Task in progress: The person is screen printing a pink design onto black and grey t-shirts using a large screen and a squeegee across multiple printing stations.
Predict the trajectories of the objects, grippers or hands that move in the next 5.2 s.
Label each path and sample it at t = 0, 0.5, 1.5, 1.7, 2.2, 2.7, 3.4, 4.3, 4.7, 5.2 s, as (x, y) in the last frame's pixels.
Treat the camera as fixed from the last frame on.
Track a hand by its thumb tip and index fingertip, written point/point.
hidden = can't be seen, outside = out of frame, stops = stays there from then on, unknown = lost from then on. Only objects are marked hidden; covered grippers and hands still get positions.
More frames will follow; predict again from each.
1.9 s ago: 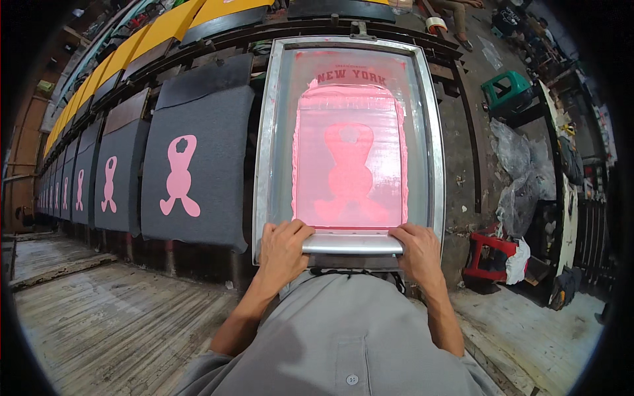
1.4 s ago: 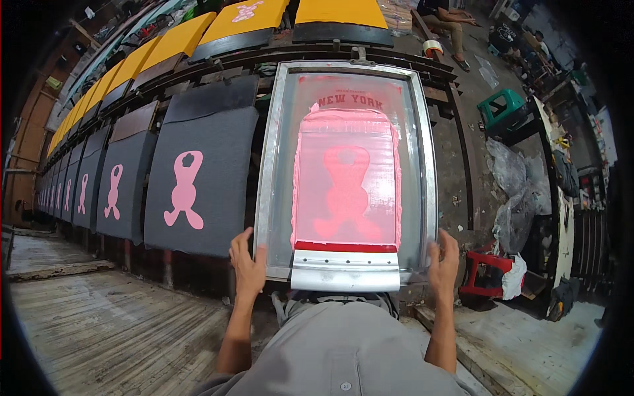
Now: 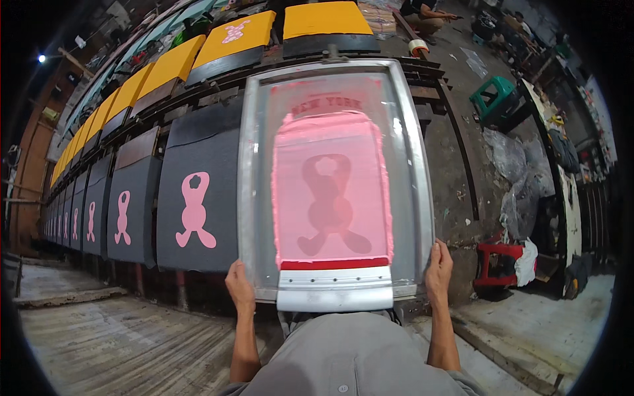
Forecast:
aluminium-framed printing screen: (330, 178) (237, 211) (219, 195) (216, 192) stops
metal squeegee with red blade: (335, 285) (262, 313) (225, 280) (218, 275) (215, 275) (212, 272) (210, 272) (210, 159) (207, 147) (204, 140)
left hand: (238, 263)/(243, 260) (181, 316)/(185, 311) (160, 260)/(164, 254) (157, 255)/(162, 250) (158, 251)/(161, 248) (171, 280)/(170, 261) (174, 274)/(177, 262) (180, 171)/(182, 163) (175, 161)/(179, 151) (171, 155)/(176, 146)
right hand: (435, 245)/(432, 240) (342, 252)/(340, 244) (304, 253)/(311, 246) (292, 248)/(298, 242) (285, 245)/(292, 242) (238, 292)/(229, 265) (240, 282)/(230, 266) (238, 155)/(231, 149) (236, 141)/(231, 138) (234, 136)/(229, 130)

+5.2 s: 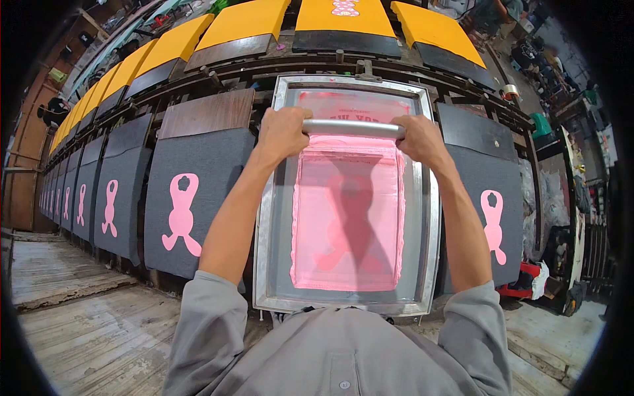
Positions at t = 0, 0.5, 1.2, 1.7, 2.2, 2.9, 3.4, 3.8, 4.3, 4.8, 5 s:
aluminium-framed printing screen: (349, 191) (349, 191) (349, 191) (349, 191) (349, 191) (349, 191) (347, 194) (348, 193) (342, 190) (228, 188) (208, 189)
metal squeegee with red blade: (353, 130) (352, 137) (355, 186) (350, 249) (348, 284) (345, 298) (343, 296) (344, 296) (336, 300) (226, 289) (205, 281)
left hand: (300, 135)/(307, 125) (307, 139)/(313, 130) (302, 189)/(310, 180) (298, 253)/(308, 244) (297, 291)/(307, 281) (264, 277)/(257, 261) (249, 262)/(253, 263) (249, 262)/(253, 261) (236, 263)/(241, 265) (155, 253)/(162, 258) (144, 248)/(151, 254)
right hand: (401, 140)/(393, 131) (396, 140)/(387, 134) (401, 191)/(391, 182) (397, 254)/(389, 242) (397, 293)/(388, 280) (414, 290)/(422, 269) (435, 265)/(433, 259) (435, 266)/(434, 260) (435, 270)/(432, 263) (320, 268)/(325, 259) (289, 264)/(296, 254)

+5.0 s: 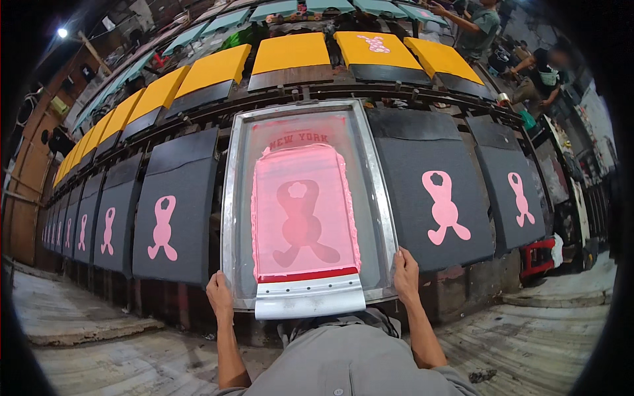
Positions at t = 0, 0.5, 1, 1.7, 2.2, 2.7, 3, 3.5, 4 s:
metal squeegee with red blade: (309, 294) (289, 291) (294, 288) (298, 286) (288, 189) (289, 164) (288, 154) (293, 178) (295, 219)
left hand: (218, 271)/(223, 279) (206, 262)/(212, 271) (239, 292)/(233, 270) (254, 295)/(260, 280) (246, 202)/(252, 191) (253, 174)/(258, 165) (254, 167)/(257, 157) (252, 188)/(257, 180) (250, 227)/(257, 218)
right hand: (400, 253)/(398, 247) (378, 254)/(379, 251) (346, 290)/(350, 266) (348, 293)/(336, 278) (335, 191)/(326, 183) (330, 164)/(323, 158) (331, 153)/(325, 151) (338, 178)/(329, 174) (342, 217)/(331, 212)

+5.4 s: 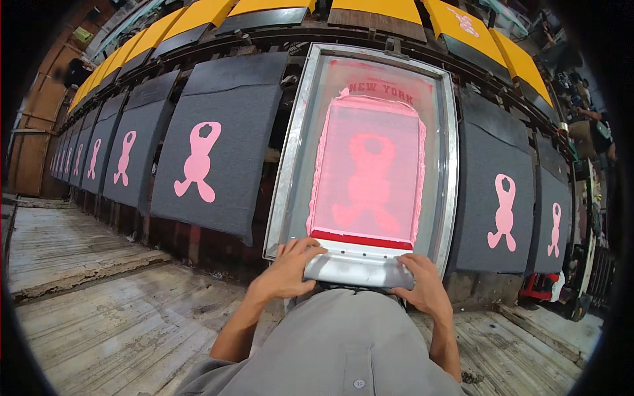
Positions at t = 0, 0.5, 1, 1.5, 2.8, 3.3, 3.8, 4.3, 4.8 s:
aluminium-framed printing screen: (369, 158) (368, 159) (366, 159) (309, 142) (223, 143) stops
metal squeegee with red blade: (359, 261) (356, 262) (354, 263) (297, 255) (196, 227) (199, 221) (198, 206) (221, 122) (229, 100)
left hand: (307, 277)/(319, 250) (264, 219)/(266, 219) (261, 217)/(263, 220) (205, 212)/(212, 220) (155, 204)/(155, 191) (166, 223)/(171, 209) (164, 205)/(171, 194) (192, 125)/(196, 116) (193, 110)/(200, 101)
right hand: (402, 286)/(403, 259) (447, 240)/(445, 234) (447, 239)/(446, 234) (407, 232)/(406, 223) (246, 227)/(257, 207) (232, 243)/(223, 221) (230, 218)/(225, 205) (255, 122)/(249, 113) (263, 100)/(258, 96)

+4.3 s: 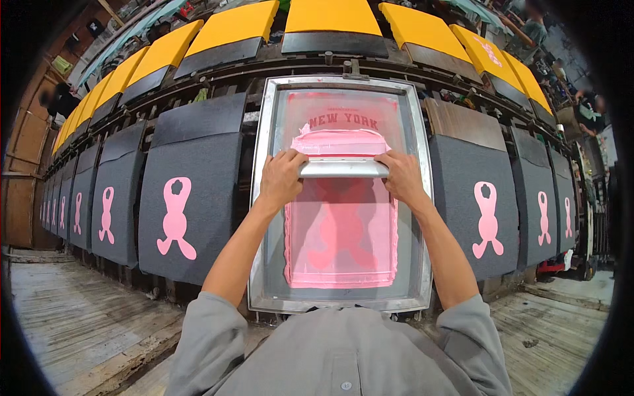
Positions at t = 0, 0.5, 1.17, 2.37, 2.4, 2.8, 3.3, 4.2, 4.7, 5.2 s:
metal squeegee with red blade: (341, 167) (344, 141) (346, 185) (344, 288) (344, 287) (341, 297) (341, 297) (333, 304) (334, 300) (329, 301)
left hand: (298, 170)/(305, 159) (298, 150)/(303, 138) (294, 188)/(302, 177) (292, 297)/(302, 283) (292, 298)/(302, 284) (290, 306)/(286, 280) (245, 266)/(247, 264) (233, 270)/(238, 273) (227, 272)/(231, 276) (218, 273)/(222, 278)
right hand: (387, 170)/(378, 160) (390, 146)/(380, 139) (396, 192)/(385, 183) (395, 294)/(385, 280) (394, 295)/(384, 281) (394, 303)/(400, 278) (433, 262)/(430, 257) (436, 268)/(430, 263) (428, 262)/(422, 256) (423, 261)/(419, 258)

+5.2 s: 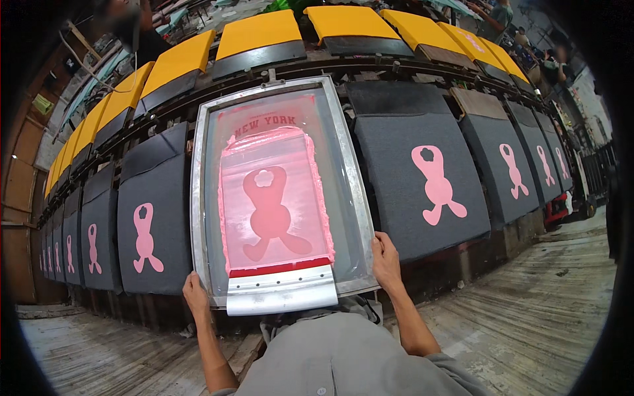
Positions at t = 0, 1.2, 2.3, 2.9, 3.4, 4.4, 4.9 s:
metal squeegee with red blade: (281, 287) (286, 278) (265, 158) (263, 144) (269, 177) (286, 277) (287, 286)
left hand: (191, 272)/(198, 278) (243, 294)/(247, 276) (229, 175)/(232, 163) (227, 161)/(230, 150) (228, 192)/(233, 181) (240, 290)/(245, 276) (243, 307)/(249, 285)
right hand: (375, 239)/(373, 236) (340, 282)/(324, 263) (313, 156)/(302, 148) (312, 138)/(303, 136) (322, 173)/(310, 168) (341, 275)/(327, 261) (341, 292)/(327, 271)

